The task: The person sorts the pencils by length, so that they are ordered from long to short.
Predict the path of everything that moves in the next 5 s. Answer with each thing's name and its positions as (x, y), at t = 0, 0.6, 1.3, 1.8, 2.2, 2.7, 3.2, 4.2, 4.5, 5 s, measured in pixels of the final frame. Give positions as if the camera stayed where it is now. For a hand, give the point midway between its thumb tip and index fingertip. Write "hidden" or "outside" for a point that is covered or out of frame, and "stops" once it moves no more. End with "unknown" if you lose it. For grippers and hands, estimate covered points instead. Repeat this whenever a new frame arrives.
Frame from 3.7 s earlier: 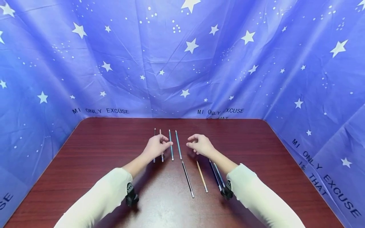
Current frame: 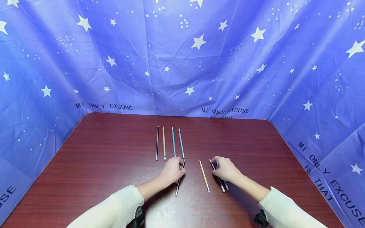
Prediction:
black pencil: (180, 177) (177, 177) (174, 170) (176, 169) (176, 167) (177, 165) (180, 160) (190, 143) stops
dark blue pencil: (217, 175) (215, 171) (210, 167) (205, 166) (201, 163) (199, 162) (200, 160) (204, 157) stops
left hand: (185, 169) (182, 168) (177, 159) (178, 157) (177, 154) (178, 153) (182, 149) (191, 133) stops
right hand: (216, 169) (214, 165) (209, 160) (205, 158) (202, 155) (199, 154) (201, 152) (205, 150) stops

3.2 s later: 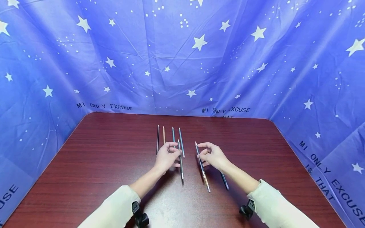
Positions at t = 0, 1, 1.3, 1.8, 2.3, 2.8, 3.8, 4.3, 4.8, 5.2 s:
black pencil: (181, 160) (190, 143) (191, 143) (191, 141) (190, 142) (191, 143) stops
dark blue pencil: (200, 160) (204, 157) (204, 156) (204, 157) (205, 157) (206, 157) (208, 152) (207, 146) (206, 141) (204, 142)
left hand: (182, 148) (191, 133) (192, 132) (192, 131) (191, 133) (193, 134) stops
right hand: (201, 151) (205, 149) (206, 148) (205, 149) (206, 149) (207, 150) (210, 145) (208, 139) (207, 135) (205, 136)

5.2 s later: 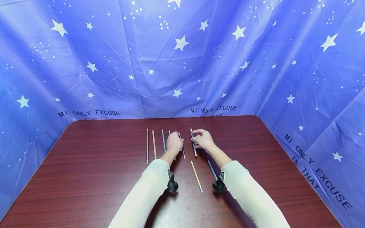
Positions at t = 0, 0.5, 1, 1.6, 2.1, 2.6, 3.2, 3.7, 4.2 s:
left hand: (183, 136) (184, 137) (184, 137) (184, 137) (184, 138) (184, 137) (187, 137) (189, 146) (192, 161)
right hand: (194, 136) (193, 137) (192, 139) (192, 140) (191, 140) (191, 139) (195, 140) (204, 145) (211, 155)

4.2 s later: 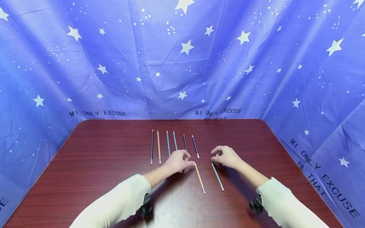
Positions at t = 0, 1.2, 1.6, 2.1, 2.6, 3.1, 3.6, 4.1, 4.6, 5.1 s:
short tan pencil: (200, 178) (200, 178) (193, 179) (189, 177) (187, 174) (184, 170) (186, 167) (188, 166) (192, 161) (201, 148)
short teal pencil: (217, 176) (219, 177) (219, 175) (219, 175) (216, 168) (210, 164) (202, 163) (200, 162) (203, 160) (213, 154)
left hand: (195, 162) (202, 172) (199, 171) (198, 170) (196, 166) (191, 158) (187, 154) (189, 152) (192, 148) (202, 137)
right hand: (215, 157) (215, 169) (215, 171) (216, 171) (216, 164) (210, 160) (203, 157) (200, 157) (204, 153) (213, 149)

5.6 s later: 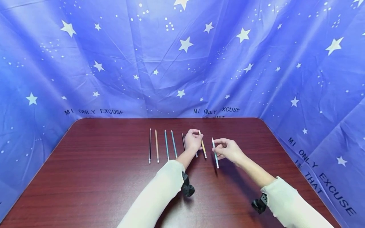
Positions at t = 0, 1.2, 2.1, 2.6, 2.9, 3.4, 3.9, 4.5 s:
short teal pencil: (216, 153) (216, 152) (216, 150) (215, 149) (214, 146) (212, 143) (209, 142) (209, 144)
right hand: (215, 147) (217, 146) (217, 145) (216, 144) (215, 140) (213, 138) (209, 137) (209, 139)

